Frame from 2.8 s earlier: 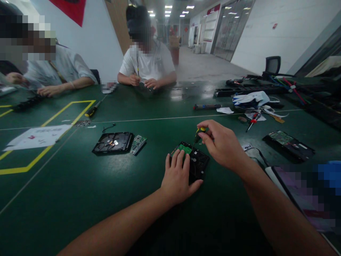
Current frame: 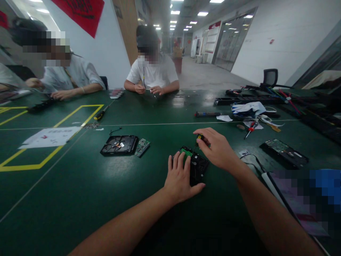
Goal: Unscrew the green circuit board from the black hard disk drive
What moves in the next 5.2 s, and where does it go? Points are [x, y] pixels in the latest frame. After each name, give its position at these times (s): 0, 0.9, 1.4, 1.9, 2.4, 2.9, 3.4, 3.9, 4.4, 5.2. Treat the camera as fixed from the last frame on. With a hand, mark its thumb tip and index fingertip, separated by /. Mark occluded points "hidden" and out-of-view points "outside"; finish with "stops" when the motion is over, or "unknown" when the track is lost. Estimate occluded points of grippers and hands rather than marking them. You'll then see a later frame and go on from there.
yellow and black screwdriver: [200, 139] [197, 139] [197, 149] [200, 149] [200, 149] [196, 148] [193, 142] [197, 144] [197, 150] [199, 149]
black hard drive with green circuit board: [192, 165] [189, 166] [189, 171] [190, 171] [189, 171] [188, 171] [188, 172] [189, 172] stops
left hand: [210, 185]/[197, 157] [204, 186]/[193, 157] [204, 194]/[193, 162] [205, 189]/[194, 162] [204, 187]/[193, 161] [203, 187]/[194, 161] [203, 186]/[193, 161] [199, 179]/[193, 161] [192, 173]/[188, 160] [200, 201]/[196, 169]
right hand: [206, 140]/[200, 135] [204, 144]/[201, 137] [206, 145]/[202, 140] [208, 147]/[203, 141] [209, 147]/[205, 141] [204, 150]/[199, 142] [201, 142]/[198, 141] [205, 145]/[200, 142] [206, 147]/[200, 144] [207, 150]/[202, 149]

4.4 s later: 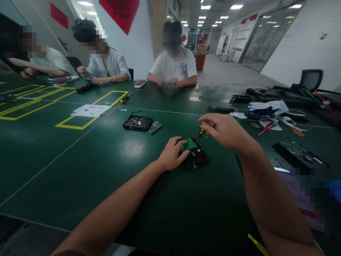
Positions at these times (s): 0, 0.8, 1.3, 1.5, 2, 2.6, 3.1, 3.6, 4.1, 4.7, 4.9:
left hand: [195, 152]/[194, 143] [199, 175]/[200, 150] [192, 153]/[194, 146] [190, 151]/[192, 145] [181, 144]/[183, 142] [187, 147]/[189, 144] [200, 171]/[201, 151] stops
right hand: [210, 126]/[206, 125] [211, 129]/[207, 128] [211, 127]/[213, 126] [212, 129]/[207, 127] [212, 130]/[207, 128] [212, 130]/[210, 128] [212, 127]/[209, 127] [216, 127]/[207, 127] [212, 127]/[211, 127] [213, 127]/[204, 127] [212, 127]/[208, 127]

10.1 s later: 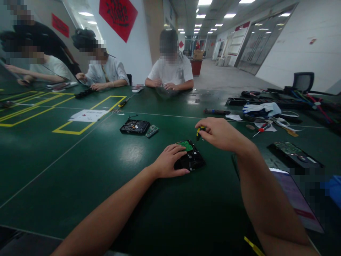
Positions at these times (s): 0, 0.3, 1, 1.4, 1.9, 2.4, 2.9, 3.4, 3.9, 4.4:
left hand: [194, 174]/[196, 154] [197, 173]/[199, 154] [199, 170]/[198, 151] [198, 169]/[197, 151] [198, 168]/[198, 151] stops

